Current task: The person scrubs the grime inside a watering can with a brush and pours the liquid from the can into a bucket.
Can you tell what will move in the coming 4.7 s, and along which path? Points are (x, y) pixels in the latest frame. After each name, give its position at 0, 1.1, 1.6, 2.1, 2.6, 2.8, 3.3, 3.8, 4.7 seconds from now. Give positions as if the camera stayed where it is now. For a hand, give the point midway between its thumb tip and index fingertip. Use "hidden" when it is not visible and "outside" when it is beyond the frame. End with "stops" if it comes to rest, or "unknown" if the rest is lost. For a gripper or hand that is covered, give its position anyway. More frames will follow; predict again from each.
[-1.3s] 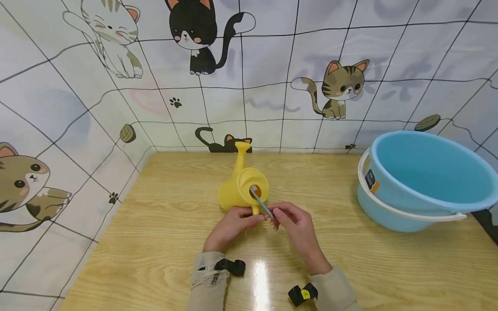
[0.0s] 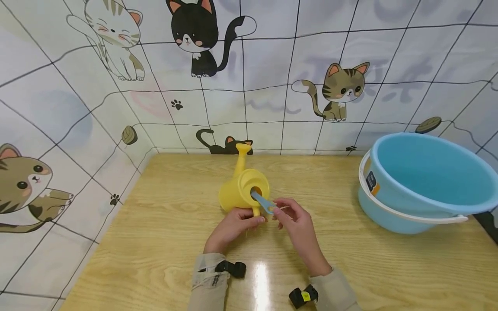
right hand: (277, 205) (291, 204) (282, 206) (281, 207) (291, 201) (293, 201) (283, 205) (279, 206) (289, 202)

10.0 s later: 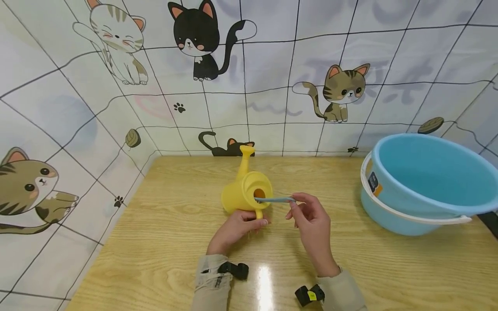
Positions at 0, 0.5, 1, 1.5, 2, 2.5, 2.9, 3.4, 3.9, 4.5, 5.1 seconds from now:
small blue brush: (276, 200) (270, 204) (267, 205) (270, 203) (271, 205) (272, 202) (279, 202) (275, 201) (276, 201) (272, 201) (267, 205)
right hand: (295, 200) (282, 209) (278, 215) (286, 210) (287, 209) (288, 207) (299, 203) (291, 202) (292, 201) (288, 201) (276, 212)

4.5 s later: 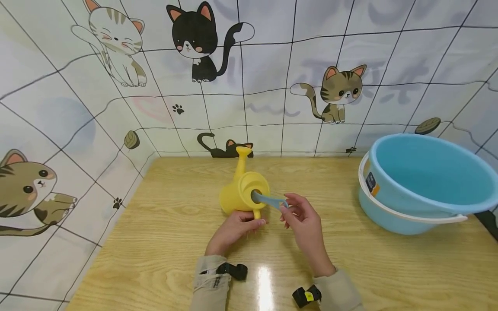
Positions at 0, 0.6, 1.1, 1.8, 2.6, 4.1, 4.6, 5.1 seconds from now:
right hand: (286, 202) (275, 212) (280, 209) (280, 208) (291, 202) (294, 199) (289, 199) (282, 202)

